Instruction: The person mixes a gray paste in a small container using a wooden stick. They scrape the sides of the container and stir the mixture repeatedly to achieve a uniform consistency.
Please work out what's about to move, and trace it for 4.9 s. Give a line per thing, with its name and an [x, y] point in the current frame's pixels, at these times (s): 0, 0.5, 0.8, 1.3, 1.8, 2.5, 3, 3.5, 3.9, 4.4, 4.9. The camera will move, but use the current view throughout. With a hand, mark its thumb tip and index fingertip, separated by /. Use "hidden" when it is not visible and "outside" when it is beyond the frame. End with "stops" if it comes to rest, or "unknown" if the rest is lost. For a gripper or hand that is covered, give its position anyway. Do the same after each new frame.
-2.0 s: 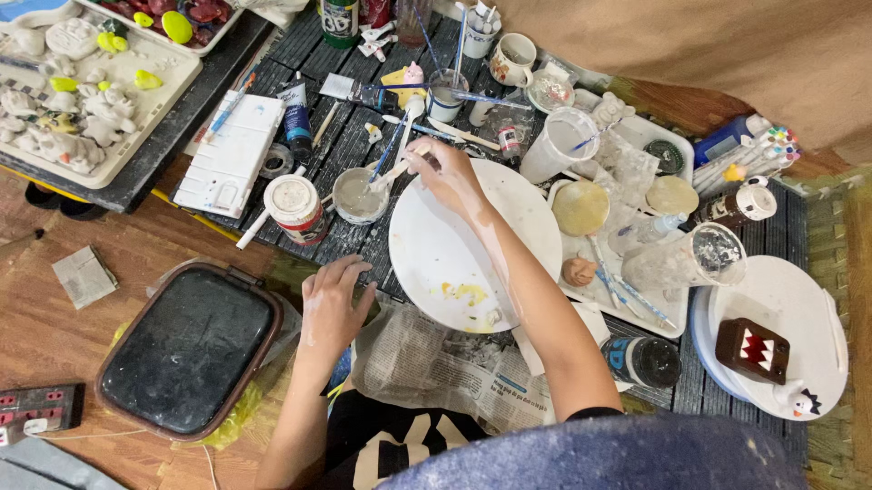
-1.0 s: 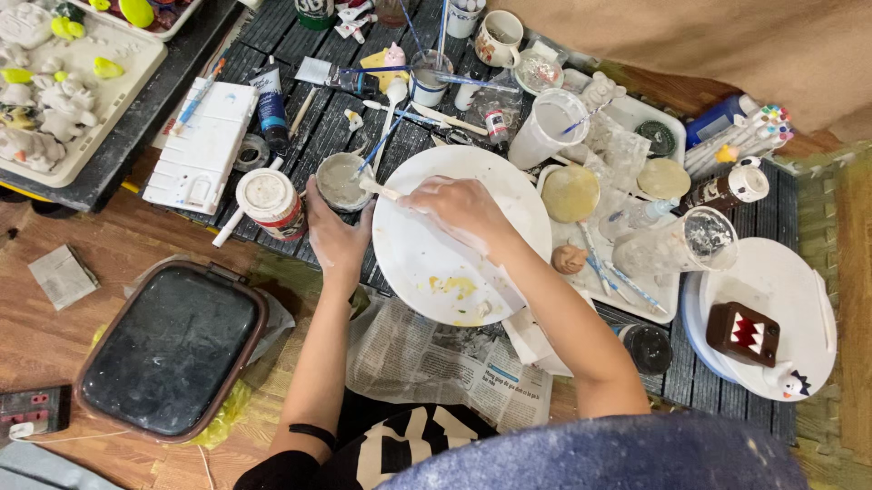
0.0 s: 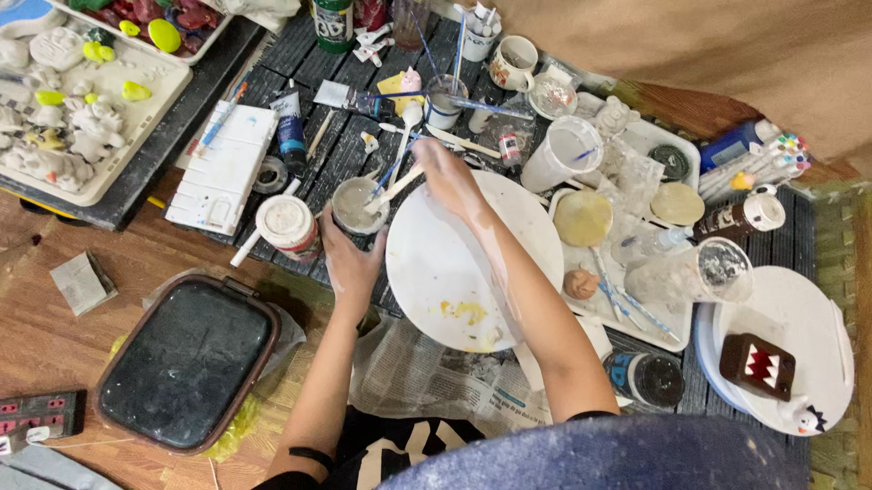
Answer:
small container of gray paste: [360, 207] [363, 199] [365, 198] [360, 203] [382, 197] stops
wooden sculpting tool: hidden hidden [476, 137] [476, 137] [476, 137] [476, 137] [538, 172] [560, 170] [629, 200] [607, 318] [607, 327]
left hand: [385, 229]/[326, 203] [391, 226]/[329, 197] [389, 225]/[330, 195] [381, 233]/[326, 199] [419, 264]/[396, 223] [439, 271]/[441, 242] [444, 272]/[442, 246] [443, 272]/[443, 247] [442, 275]/[433, 237] [432, 312]/[419, 266] [442, 354]/[426, 299]
right hand: [419, 146]/[415, 141] [401, 166]/[392, 153] [407, 168]/[387, 148] [602, 141]/[616, 117] [644, 320]/[654, 311] [546, 211]/[545, 213] [535, 221]/[543, 214] [545, 215]/[550, 216] [592, 265]/[593, 267] [593, 349]/[598, 350] [587, 383]/[580, 371]

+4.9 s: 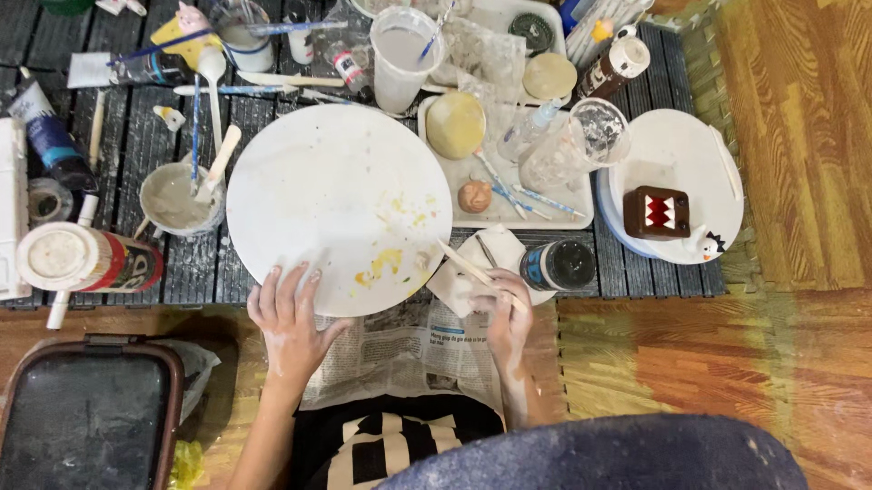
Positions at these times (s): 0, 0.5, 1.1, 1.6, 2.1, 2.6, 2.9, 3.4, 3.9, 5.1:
small container of gray paste: [181, 199] [181, 199] [181, 199] [181, 199] [165, 190] [157, 185] [183, 236] [343, 348] [343, 339] [346, 337]
flat wooden stirring stick: [219, 162] [219, 162] [219, 162] [219, 162] [215, 166] [224, 169] [261, 264] [385, 379] [382, 369] [385, 366]
wooden sculpting tool: [477, 272] [472, 262] [472, 264] [461, 276] [461, 274] [464, 279] [455, 285] [403, 300] [384, 318] [400, 323]
thin blue paintbrush: [196, 133] [196, 133] [196, 133] [196, 133] [204, 136] [218, 132] [294, 223] [410, 361] [403, 360] [400, 356]
left hand: [355, 321]/[314, 275] [371, 314]/[324, 274] [369, 316]/[325, 273] [211, 240]/[150, 217] [217, 192]/[99, 188] [212, 200]/[97, 175] [251, 267]/[104, 238] [362, 383]/[312, 312] [362, 370]/[314, 306] [364, 366]/[318, 317]
right hand: [503, 292]/[494, 282] [499, 281]/[486, 271] [503, 269]/[486, 268] [492, 277]/[477, 276] [492, 278]/[480, 272] [489, 282]/[478, 279] [481, 289]/[469, 286] [429, 307]/[422, 304] [415, 326]/[412, 321] [432, 321]/[425, 320]

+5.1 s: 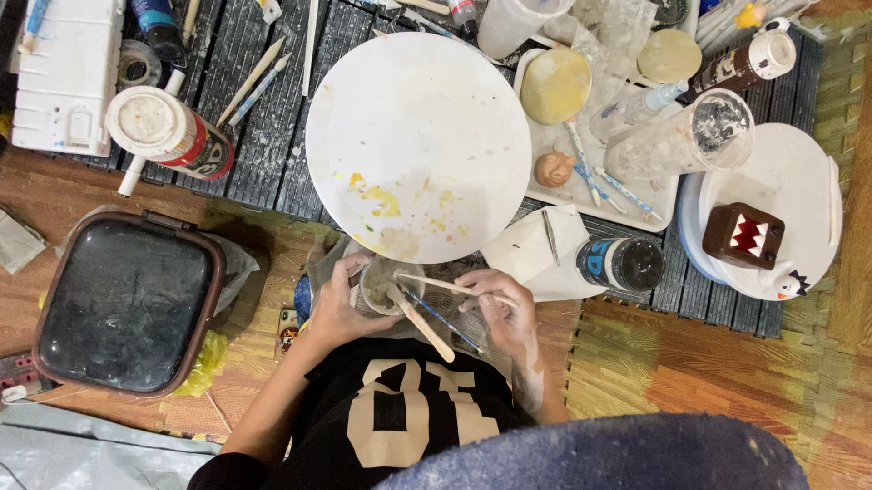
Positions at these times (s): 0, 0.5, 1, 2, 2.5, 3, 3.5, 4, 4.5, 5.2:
small container of gray paste: [390, 284] [394, 292] [374, 293] [419, 127] [425, 132] [425, 132] [425, 132] [425, 138] [423, 132] [420, 131]
flat wooden stirring stick: [422, 324] [426, 336] [410, 338] [466, 181] [485, 162] [485, 162] [485, 162] [485, 89] [483, 86] [478, 80]
wooden sculpting tool: [454, 287] [468, 287] [461, 285] [546, 228] [488, 231] [530, 240] [541, 252] [530, 220] [528, 147] [508, 170]
thin blue paintbrush: [441, 318] [450, 334] [429, 335] [502, 167] [503, 143] [503, 143] [503, 143] [475, 62] [472, 60] [470, 55]
left hand: [399, 317]/[365, 257] [399, 322]/[373, 268] [387, 322]/[351, 266] [433, 174]/[391, 74] [394, 178]/[361, 93] [391, 221]/[389, 212] [465, 219]/[460, 211] [401, 119]/[405, 107] [437, 176]/[383, 58] [439, 174]/[390, 79]
right hand: [478, 291]/[471, 289] [497, 288]/[486, 284] [500, 285]/[492, 284] [554, 229]/[557, 221] [505, 229]/[507, 222] [548, 245]/[554, 239] [554, 253]/[561, 247] [543, 227]/[551, 224] [552, 155]/[553, 151] [513, 172]/[521, 171]

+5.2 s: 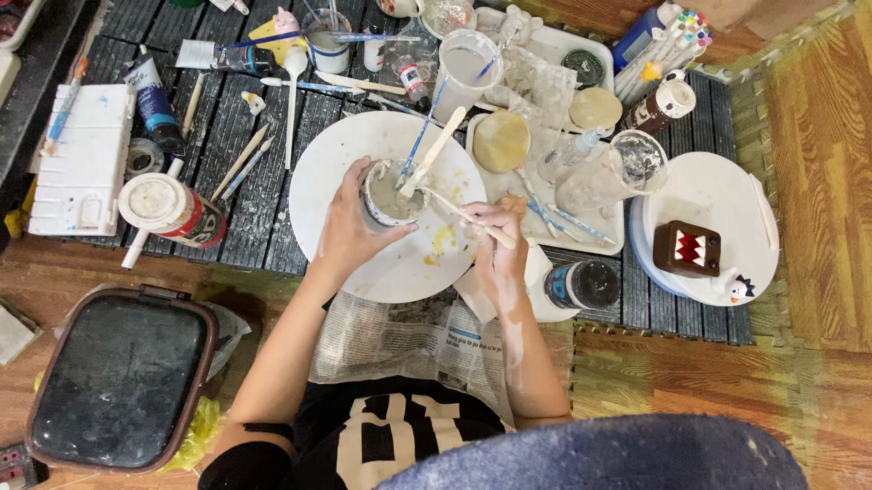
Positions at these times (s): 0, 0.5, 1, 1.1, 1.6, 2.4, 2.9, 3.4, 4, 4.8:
flat wooden stirring stick: [435, 150] [432, 157] [409, 148] [410, 148] [404, 144] [402, 143] [407, 140] [402, 141] [401, 139] [415, 154]
wooden sculpting tool: [471, 219] [480, 209] [469, 177] [470, 179] [478, 215] [461, 184] [449, 200] [443, 212] [468, 193] [469, 220]
thin blue paintbrush: [424, 132] [422, 135] [404, 135] [405, 134] [398, 131] [393, 126] [401, 129] [394, 129] [395, 125] [413, 141]
right hand: [476, 221]/[482, 219] [501, 211]/[499, 210] [491, 171]/[487, 171] [490, 171]/[488, 171] [495, 209]/[498, 210] [455, 176]/[460, 175] [442, 199]/[450, 192] [443, 211]/[446, 207] [482, 182]/[478, 185] [498, 213]/[485, 210]

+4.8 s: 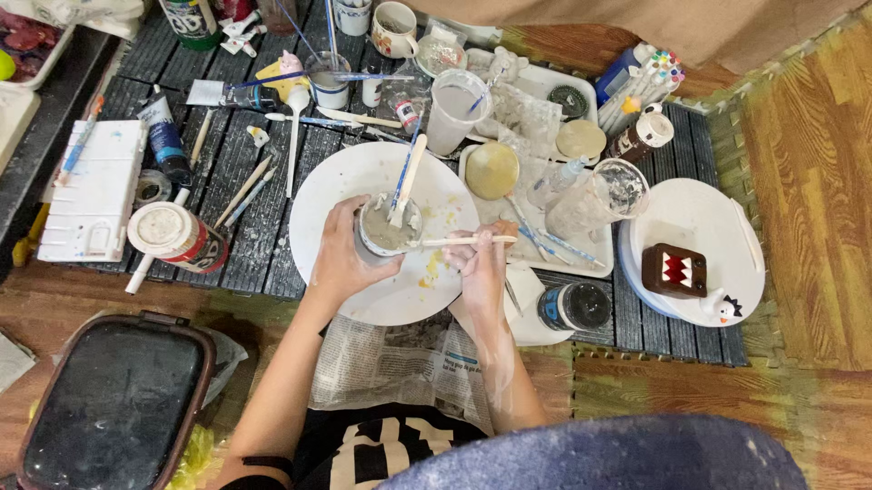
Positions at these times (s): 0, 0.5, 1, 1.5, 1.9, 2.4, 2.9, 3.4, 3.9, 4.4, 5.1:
small container of gray paste: [388, 227] [392, 234] [392, 232] [394, 237] [392, 237] [391, 239] [389, 240] [375, 247] [389, 237] stops
flat wooden stirring stick: [409, 178] [386, 186] [388, 181] [380, 189] [378, 183] [380, 187] [380, 186] [390, 170] [383, 185] [380, 182] [388, 175]
wooden sculpting tool: [462, 241] [464, 231] [468, 241] [472, 232] [412, 224] [422, 234] [412, 245] [373, 249] [431, 209] [417, 223] [407, 202]
thin blue paintbrush: [406, 166] [375, 174] [378, 171] [366, 176] [365, 169] [366, 174] [368, 174] [380, 159] [373, 169] [370, 171] [380, 165]
left hand: [401, 256]/[365, 196] [415, 269]/[348, 187] [410, 264]/[362, 196] [415, 274]/[354, 193] [415, 275]/[345, 190] [412, 276]/[344, 192] [410, 277]/[331, 192] [409, 267]/[337, 195] [410, 271]/[339, 193] [410, 272]/[340, 193] [409, 273]/[346, 194]
right hand: [490, 234]/[477, 231] [488, 231]/[480, 222] [483, 244]/[482, 238] [490, 230]/[481, 230] [424, 227]/[415, 225] [428, 231]/[418, 234] [414, 236]/[405, 242] [370, 227]/[364, 223] [447, 204]/[434, 206] [426, 221]/[419, 221] [397, 207]/[402, 197]

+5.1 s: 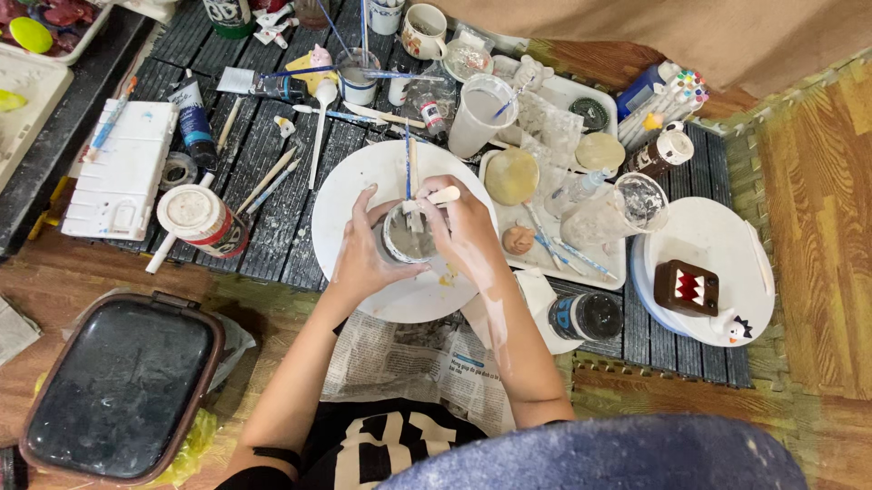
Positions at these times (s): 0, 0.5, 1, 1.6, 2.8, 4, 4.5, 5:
wooden sculpting tool: [433, 199] [425, 204] [404, 215] [415, 225] [488, 223] [452, 212] [459, 210] [488, 222]
left hand: [426, 270]/[371, 187] [424, 272]/[376, 190] [425, 273]/[382, 195] [424, 272]/[384, 196] [424, 269]/[396, 204] stops
right hand: [422, 202]/[429, 193] [418, 210]/[418, 201] [408, 223]/[414, 212] [411, 234]/[415, 227] [500, 221]/[504, 216] [450, 201]/[457, 201] [459, 185]/[459, 187] [507, 211]/[501, 212]

